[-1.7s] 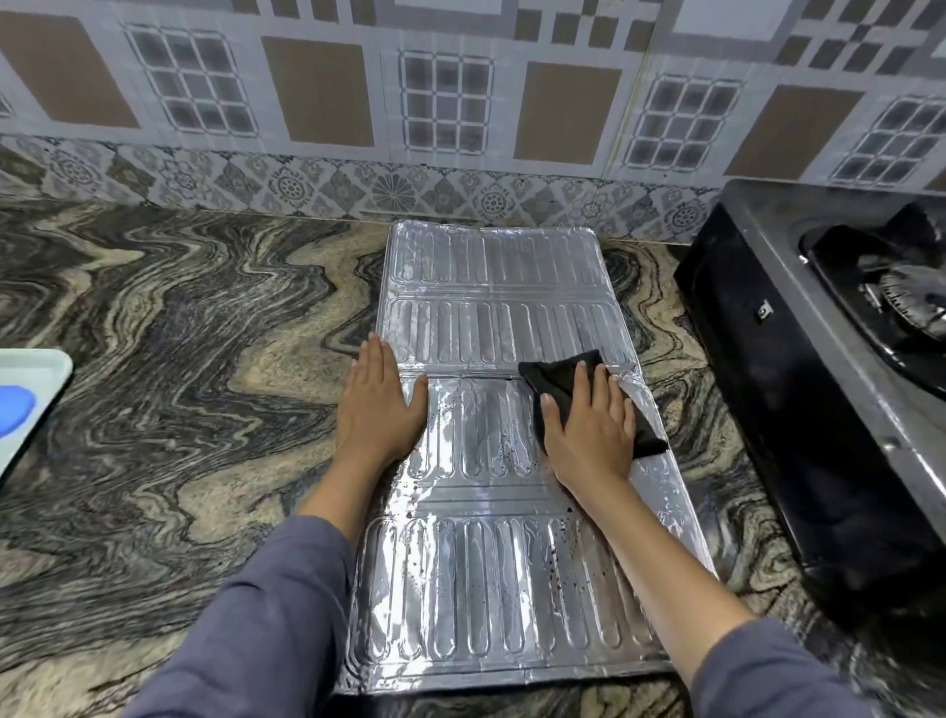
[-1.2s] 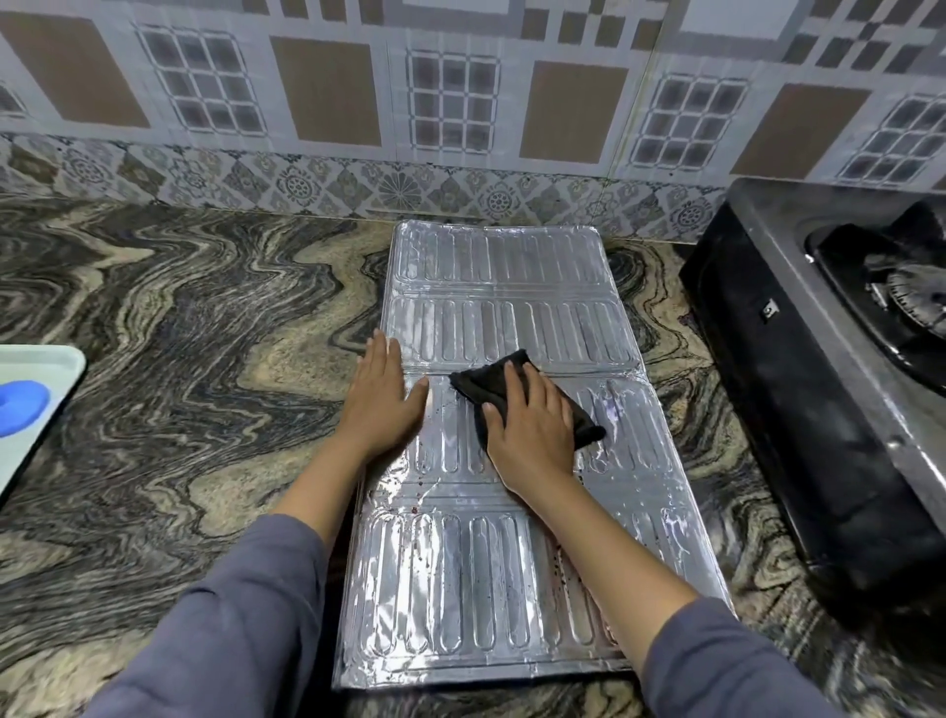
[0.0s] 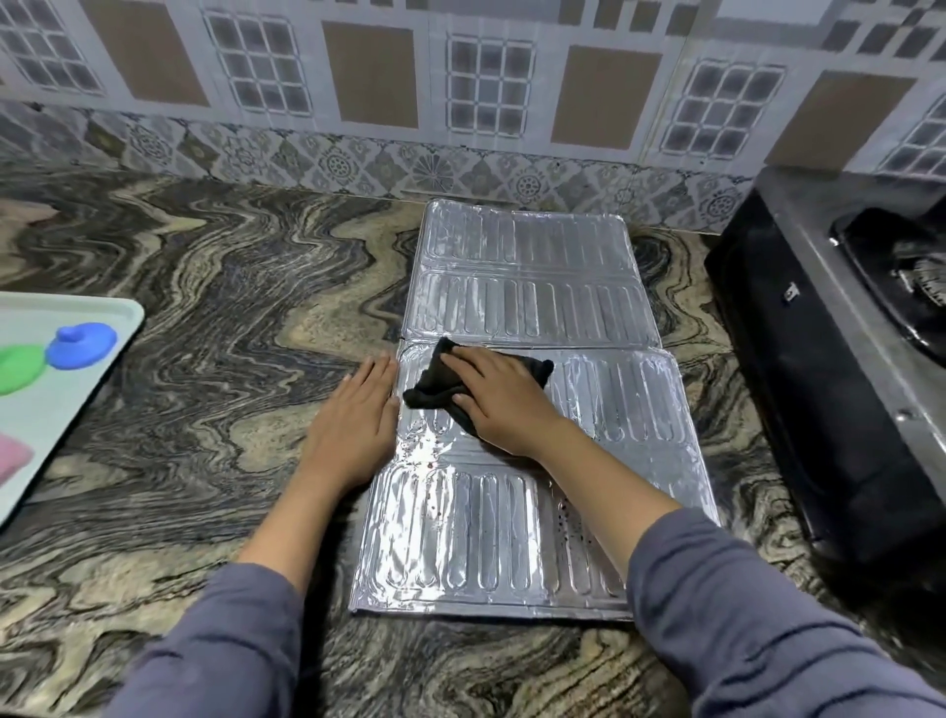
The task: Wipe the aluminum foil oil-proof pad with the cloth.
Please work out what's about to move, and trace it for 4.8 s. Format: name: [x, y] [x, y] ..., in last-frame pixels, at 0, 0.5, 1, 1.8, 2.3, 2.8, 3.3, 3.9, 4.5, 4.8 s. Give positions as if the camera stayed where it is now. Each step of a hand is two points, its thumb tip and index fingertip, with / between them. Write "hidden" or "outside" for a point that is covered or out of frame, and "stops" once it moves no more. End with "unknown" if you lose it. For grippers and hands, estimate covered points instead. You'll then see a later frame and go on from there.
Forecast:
black cleaning cloth: [470, 382] [464, 416] [472, 427] [474, 391] [623, 429] [621, 475] [567, 467] [457, 379] [413, 472] [415, 508]
left hand: [397, 397]/[395, 354] [393, 393]/[393, 352] [394, 429]/[387, 387] [379, 482]/[377, 428] [379, 484]/[378, 429] [382, 489]/[375, 435] [409, 598]/[366, 494] [410, 614]/[368, 494] [417, 612]/[345, 516] [403, 602]/[344, 525]
right hand: [455, 389]/[445, 349] [444, 438]/[428, 396] [450, 441]/[436, 402] [444, 392]/[442, 352] [596, 418]/[617, 383] [588, 469]/[616, 429] [534, 452]/[569, 419] [418, 376]/[435, 339] [386, 492]/[372, 440] [385, 531]/[365, 477]

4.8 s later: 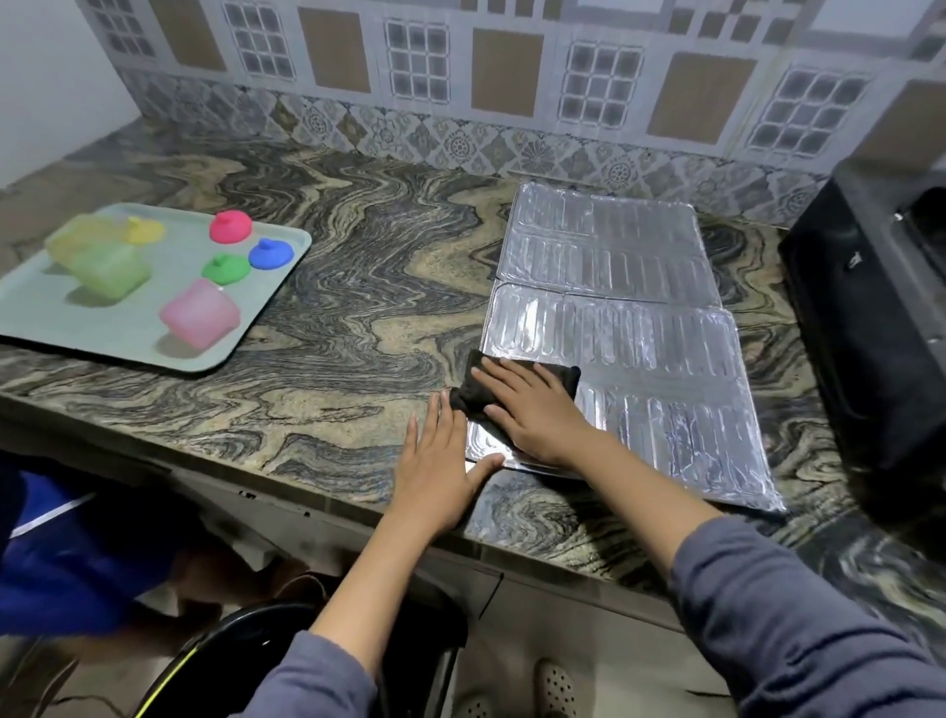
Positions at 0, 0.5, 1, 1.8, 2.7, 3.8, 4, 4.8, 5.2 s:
black cleaning cloth: [510, 392] [556, 420] [676, 411] [623, 366] [694, 423] [611, 438] [656, 437] [578, 389] [573, 392]
left hand: [498, 450]/[455, 396] [465, 440]/[452, 392] [467, 440]/[454, 392] [483, 427]/[476, 376] [481, 425]/[475, 378] [482, 426]/[477, 378] [481, 425]/[477, 378] [482, 424]/[477, 377] [500, 462]/[471, 398]
right hand: [487, 403]/[474, 365] [535, 427]/[519, 386] [653, 404]/[663, 371] [590, 352]/[611, 328] [669, 418]/[687, 386] [594, 430]/[613, 387] [642, 429]/[667, 396] [559, 378]/[579, 346] [554, 383]/[570, 349]

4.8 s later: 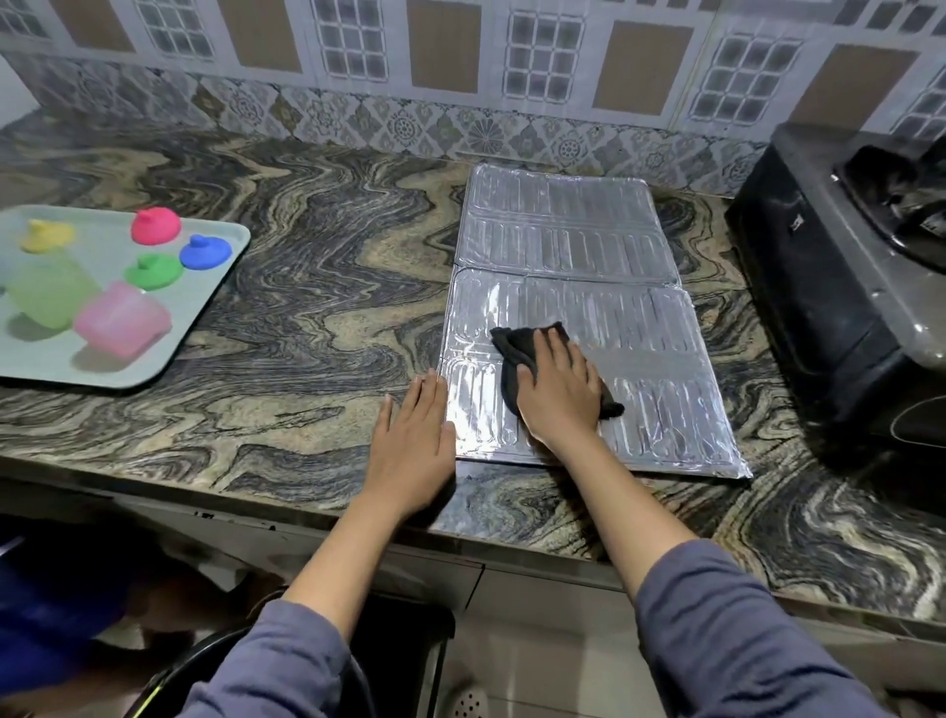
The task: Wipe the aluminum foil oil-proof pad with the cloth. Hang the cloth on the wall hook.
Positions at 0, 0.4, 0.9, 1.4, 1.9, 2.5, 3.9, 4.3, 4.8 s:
black cleaning cloth: [544, 370] [536, 373] [478, 413] [545, 434] [602, 448] [601, 450] [659, 145] [740, 10] outside
left hand: [450, 415]/[440, 367] [471, 452]/[436, 389] [452, 443]/[427, 407] [446, 441]/[423, 398] [443, 445]/[425, 403] [443, 445]/[425, 403] outside outside outside
right hand: [525, 361]/[543, 327] [520, 367]/[533, 330] [475, 424]/[455, 378] [553, 456]/[527, 411] [641, 446]/[641, 404] [646, 427]/[643, 425] [889, 43]/outside outside outside

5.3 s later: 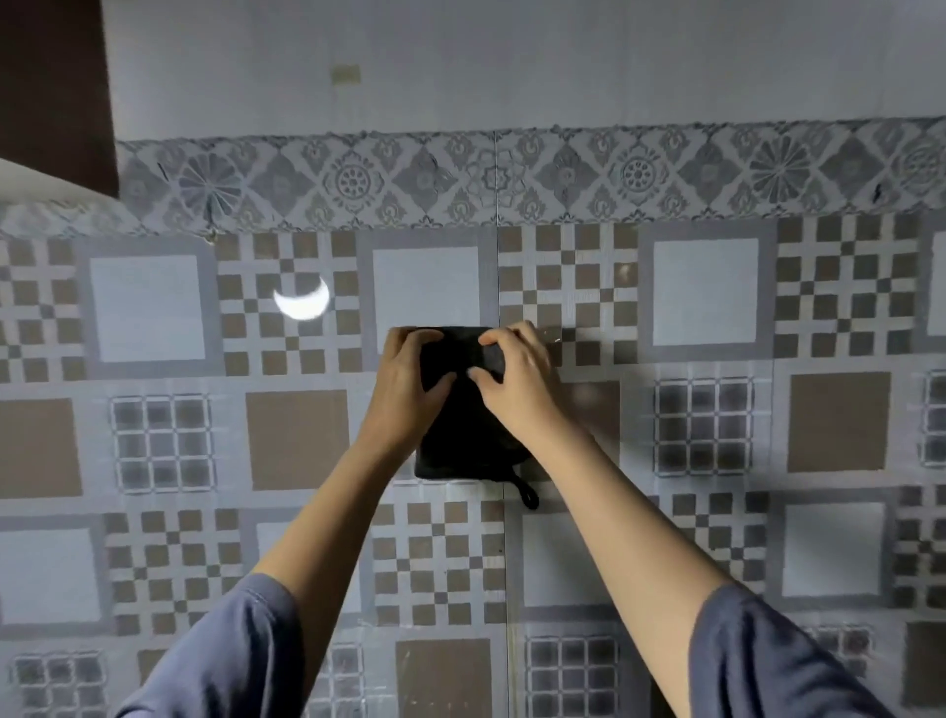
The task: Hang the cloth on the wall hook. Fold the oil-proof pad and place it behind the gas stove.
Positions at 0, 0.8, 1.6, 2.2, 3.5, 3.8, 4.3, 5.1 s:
black cleaning cloth: [467, 407] [474, 426] stops
left hand: [451, 369]/[439, 330] [452, 393]/[448, 368] [244, 624]/[212, 551] outside outside outside outside outside
right hand: [474, 364]/[482, 340] [488, 387]/[487, 359] [319, 560]/[309, 492] outside outside outside outside [434, 697]/[408, 685]

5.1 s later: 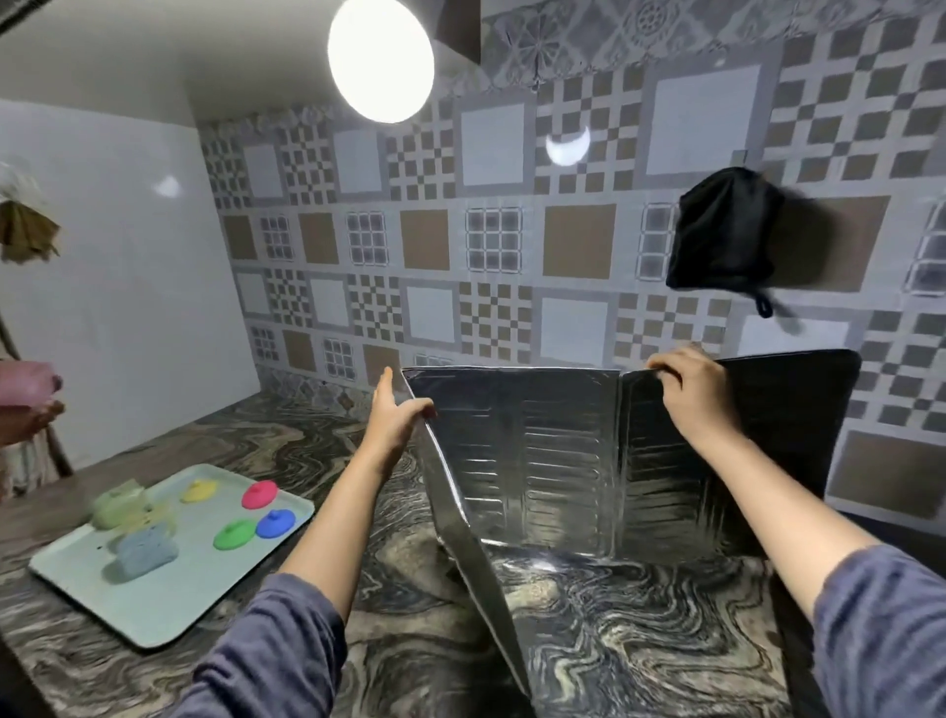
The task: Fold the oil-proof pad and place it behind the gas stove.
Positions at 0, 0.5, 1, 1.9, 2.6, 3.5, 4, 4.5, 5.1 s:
aluminum foil oil-proof pad: [591, 462] [620, 459] [624, 425] [649, 419] [637, 408] [757, 440] [905, 454] outside outside
left hand: [442, 408]/[393, 370] [478, 383]/[458, 359] [474, 381]/[486, 347] [502, 380]/[510, 349] [474, 382]/[474, 355] [628, 399]/[627, 366] [740, 400]/[728, 361] [786, 393]/[770, 368] [823, 382]/[778, 376]
right hand: [666, 370]/[650, 364] [695, 381]/[680, 377] [702, 354]/[687, 349] [737, 357]/[716, 350] [709, 331]/[689, 326] [773, 389]/[757, 364] [913, 375]/[884, 369] outside/[932, 370] outside

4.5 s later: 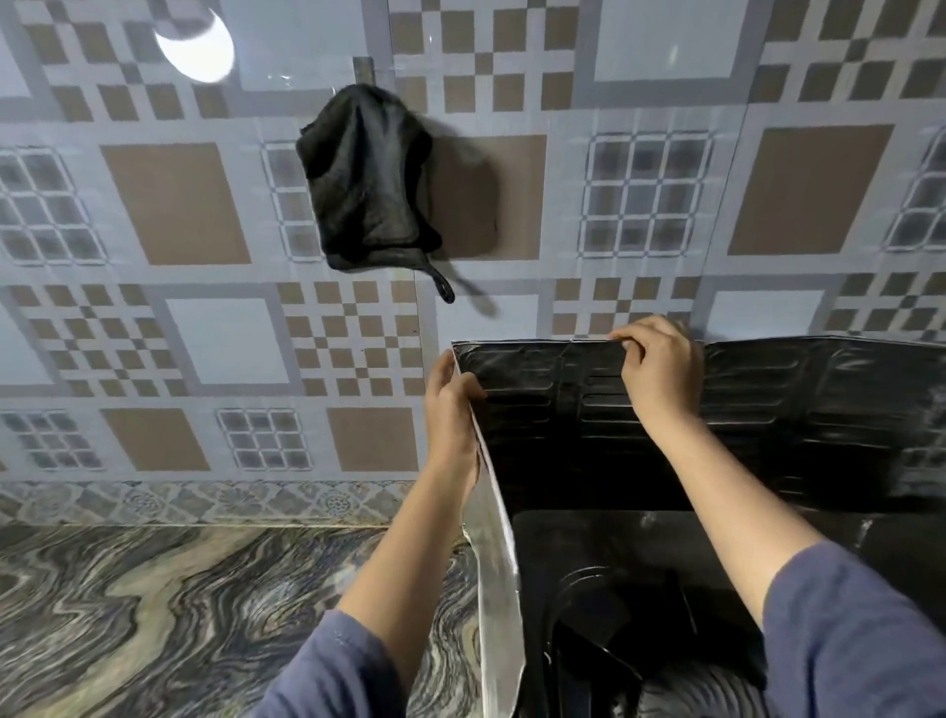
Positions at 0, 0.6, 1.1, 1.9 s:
aluminum foil oil-proof pad: [665, 429] [665, 429] [692, 429] [685, 428]
left hand: [482, 398]/[472, 361] [508, 387]/[481, 369] [525, 391]/[522, 364] [507, 384]/[498, 356]
right hand: [636, 343]/[614, 337] [646, 343]/[633, 337] [677, 344]/[666, 337] [662, 344]/[651, 336]

